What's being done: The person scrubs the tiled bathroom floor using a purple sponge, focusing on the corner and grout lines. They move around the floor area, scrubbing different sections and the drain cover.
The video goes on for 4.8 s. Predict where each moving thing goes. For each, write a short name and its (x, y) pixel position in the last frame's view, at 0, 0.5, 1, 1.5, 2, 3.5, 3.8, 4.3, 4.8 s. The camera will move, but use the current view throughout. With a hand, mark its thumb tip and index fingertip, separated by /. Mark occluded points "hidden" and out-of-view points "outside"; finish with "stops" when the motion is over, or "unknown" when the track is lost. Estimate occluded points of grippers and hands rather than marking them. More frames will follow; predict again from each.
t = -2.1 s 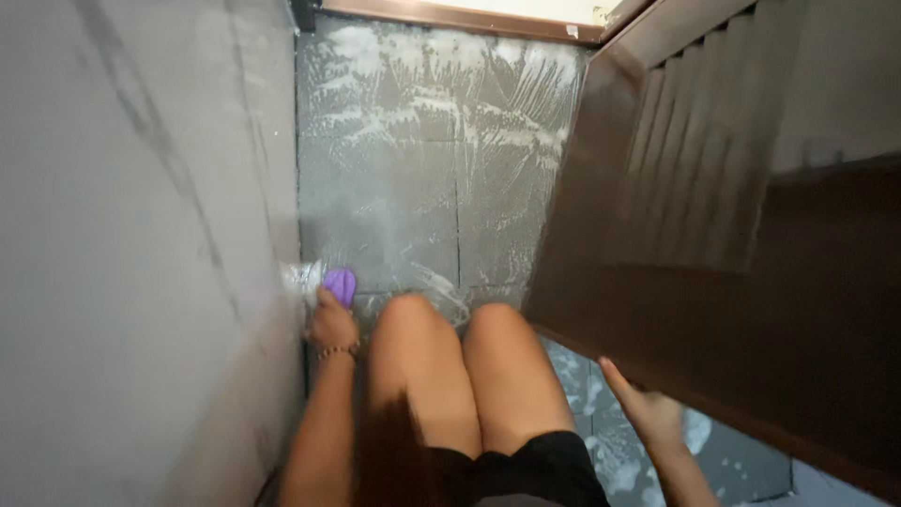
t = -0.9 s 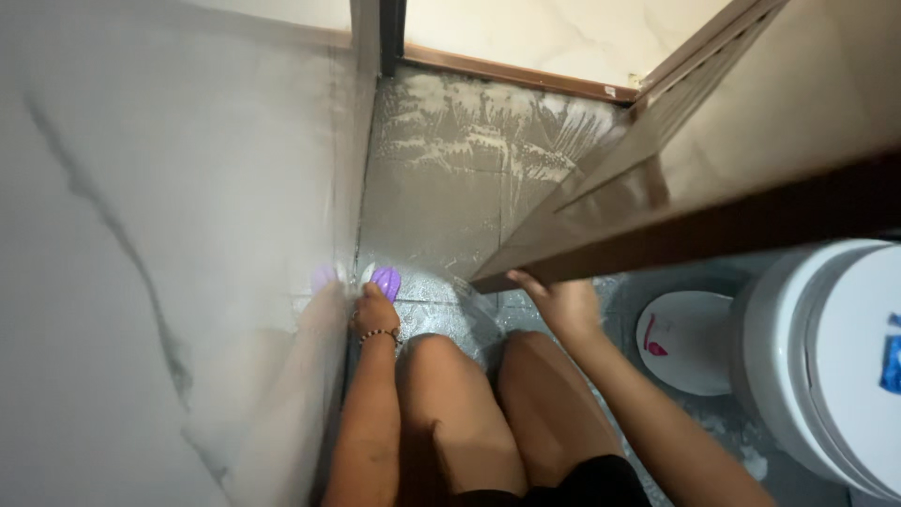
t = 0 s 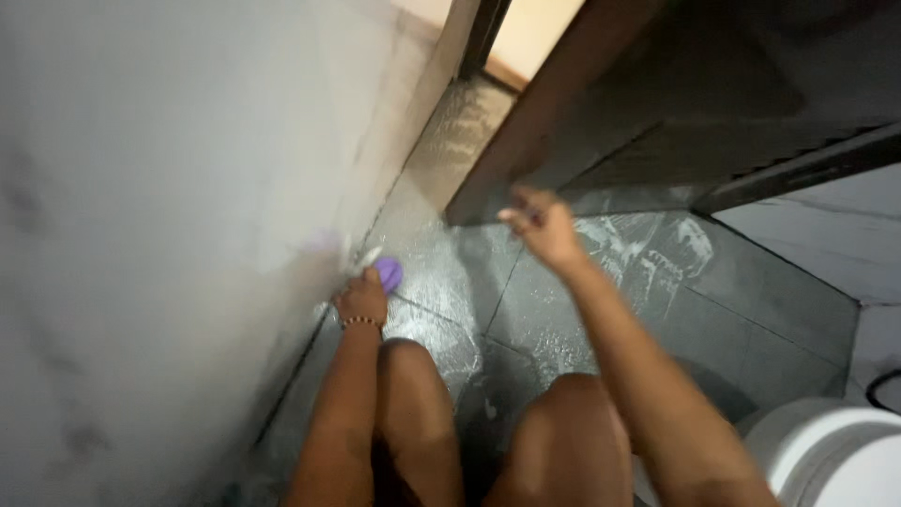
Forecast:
purple scrub brush: (384, 276) (388, 285) (412, 296) (460, 326) (457, 304) (396, 335) (406, 351) (398, 369) (407, 407)
dark brown louvered door: (676, 113) (602, 156) stops
left hand: (377, 295)/(374, 292) (378, 302)/(369, 291) (412, 319)/(402, 307) (460, 342)/(455, 335) (449, 312)/(445, 304) (390, 318)/(386, 317) (398, 339)/(391, 350) (391, 377)/(385, 368) (399, 413)/(394, 405)
right hand: (502, 221)/(514, 202) (542, 218)/(544, 189) (496, 315)/(490, 297) (472, 340)/(470, 337) (472, 302)/(463, 297) (406, 332)/(397, 320) (420, 354)/(407, 338) (413, 367)/(407, 360) (419, 400)/(412, 392)

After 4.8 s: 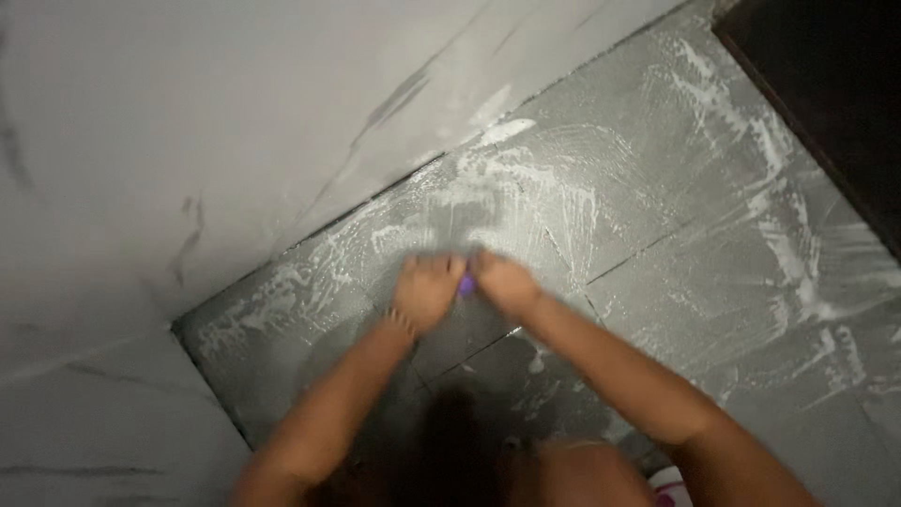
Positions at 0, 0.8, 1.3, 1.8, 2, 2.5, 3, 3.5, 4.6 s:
purple scrub brush: (465, 283) (440, 272) (398, 255) (391, 337) (375, 279) (392, 267) (441, 197) (482, 290) (517, 208)
left hand: (455, 281)/(454, 270) (441, 266)/(433, 265) (392, 246)/(392, 241) (389, 330)/(391, 323) (382, 267)/(372, 263) (385, 264)/(382, 257) (426, 187)/(426, 190) (466, 306)/(469, 299) (502, 213)/(508, 202)
right hand: (478, 285)/(476, 275) (452, 283)/(449, 272) (415, 262)/(411, 249) (418, 347)/(411, 335) (373, 268)/(386, 275) (411, 270)/(403, 262) (452, 195)/(446, 185) (501, 311)/(495, 297) (531, 217)/(522, 202)

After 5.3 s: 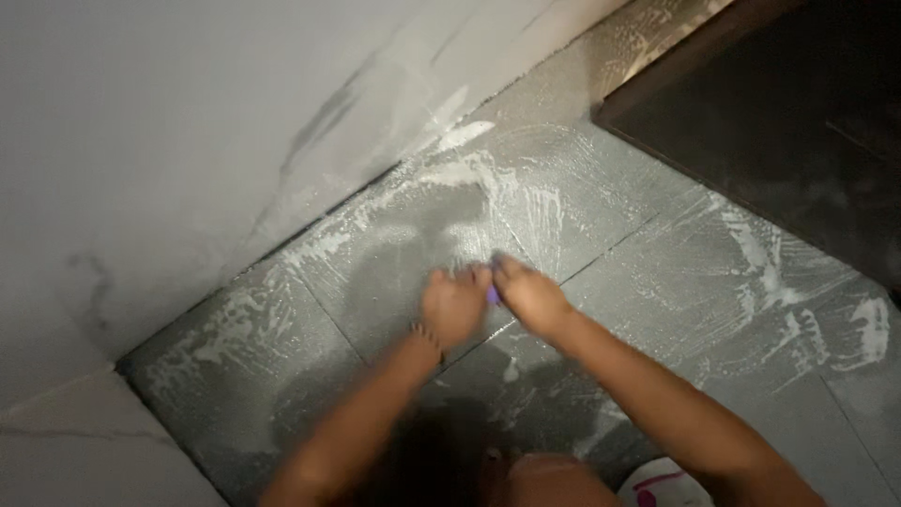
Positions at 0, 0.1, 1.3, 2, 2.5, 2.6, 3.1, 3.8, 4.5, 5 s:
purple scrub brush: (491, 292) (486, 252) (442, 189) (412, 223) (398, 318) (392, 335) (363, 234) (343, 265) (440, 246) (460, 291)
left hand: (481, 284)/(481, 282) (472, 268)/(470, 250) (435, 176)/(435, 172) (403, 204)/(403, 207) (389, 321)/(383, 330) (389, 326)/(379, 341) (356, 226)/(356, 219) (337, 255)/(337, 253) (438, 228)/(436, 243) (451, 293)/(446, 286)
right hand: (507, 296)/(497, 286) (499, 257)/(489, 245) (454, 183)/(447, 183) (430, 230)/(424, 218) (413, 329)/(411, 323) (415, 345)/(409, 340) (381, 231)/(373, 222) (360, 264)/(353, 259) (447, 238)/(450, 243) (463, 282)/(475, 275)

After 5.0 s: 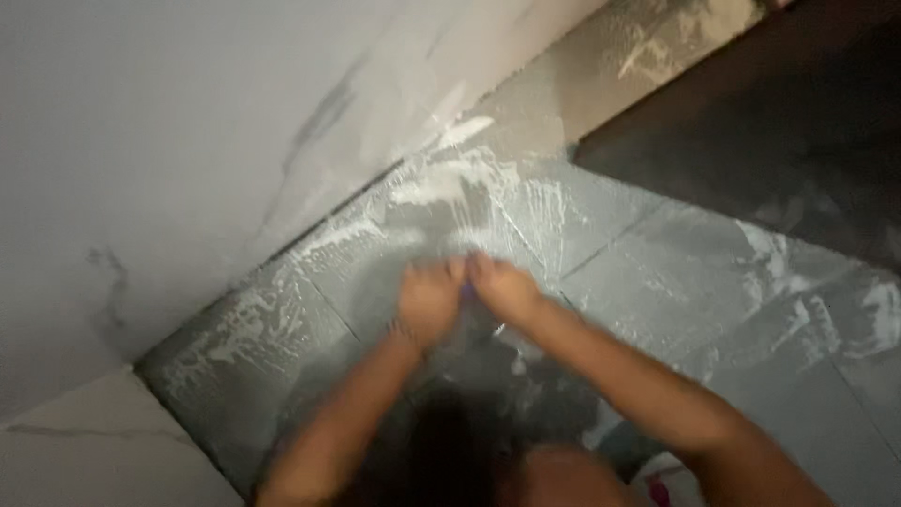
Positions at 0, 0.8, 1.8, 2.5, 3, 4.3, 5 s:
purple scrub brush: (466, 289) (482, 223) (476, 210) (431, 203) (437, 300) (404, 255) (385, 297)
left hand: (457, 291)/(451, 284) (475, 232)/(470, 207) (470, 224)/(460, 196) (428, 225)/(421, 190) (428, 315)/(427, 304) (406, 268)/(394, 249) (383, 323)/(376, 297)
right hand: (468, 279)/(480, 273) (497, 225)/(487, 214) (490, 212)/(484, 202) (440, 198)/(435, 193) (449, 298)/(449, 298) (413, 253)/(405, 240) (399, 317)/(396, 294)

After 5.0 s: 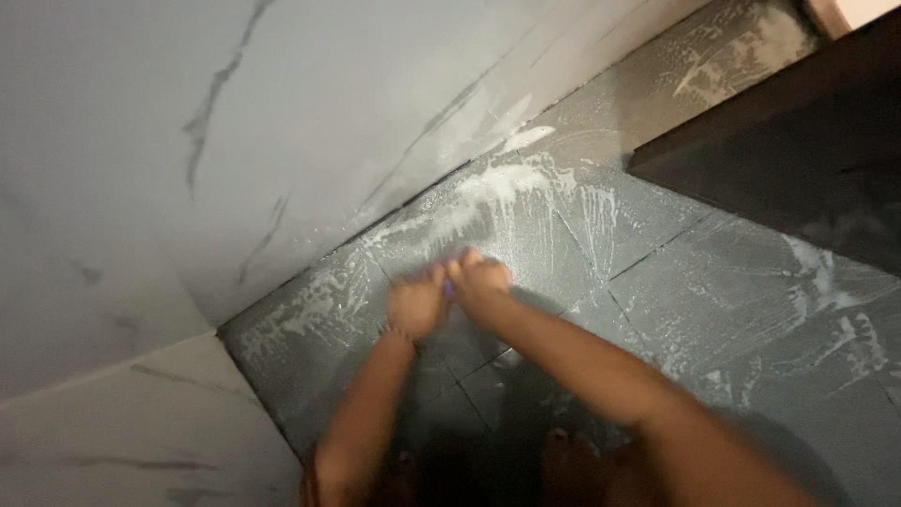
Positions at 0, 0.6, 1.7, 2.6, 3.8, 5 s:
purple scrub brush: (448, 284) (442, 275) (430, 266) (422, 330) (359, 276) (373, 353)
left hand: (444, 308)/(438, 285) (441, 301)/(425, 281) (424, 271)/(422, 269) (410, 349)/(408, 346) (361, 296)/(348, 284) (378, 383)/(363, 363)
right hand: (461, 302)/(458, 283) (462, 301)/(449, 279) (451, 289)/(439, 256) (440, 347)/(435, 335) (370, 295)/(371, 259) (387, 381)/(383, 353)

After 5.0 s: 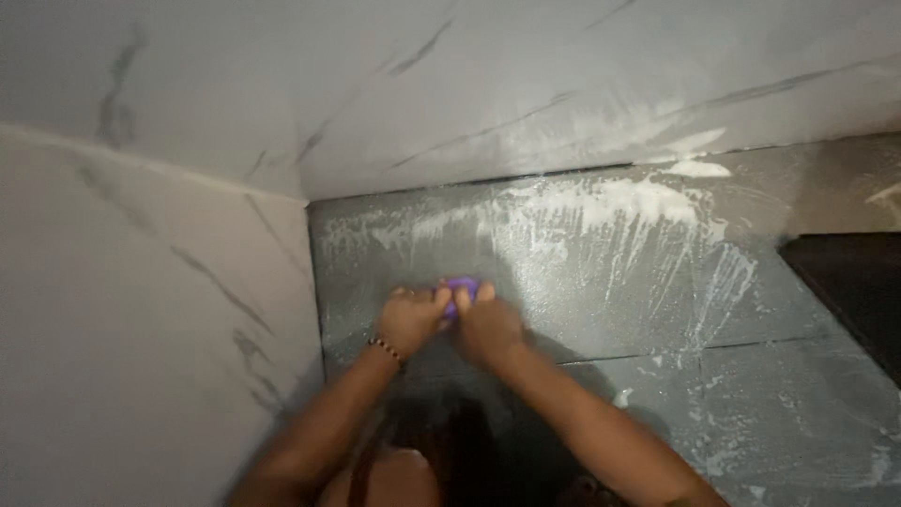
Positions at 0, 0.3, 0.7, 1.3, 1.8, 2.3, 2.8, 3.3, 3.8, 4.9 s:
purple scrub brush: (456, 297) (444, 243) (438, 239) (405, 228) (389, 319) (365, 227) (366, 292) (367, 225) (439, 280) (495, 217)
left hand: (445, 328)/(444, 302) (446, 267)/(434, 242) (435, 260)/(422, 247) (404, 244)/(393, 228) (380, 332)/(371, 332) (369, 239)/(350, 226) (354, 306)/(343, 298) (349, 231)/(347, 230) (420, 281)/(422, 278) (477, 231)/(478, 223)
right hand: (461, 330)/(465, 303) (458, 266)/(457, 246) (455, 259)/(449, 243) (428, 238)/(417, 224) (406, 351)/(401, 325) (395, 240)/(385, 229) (385, 301)/(379, 292) (388, 247)/(379, 234) (459, 307)/(454, 295) (510, 232)/(503, 216)

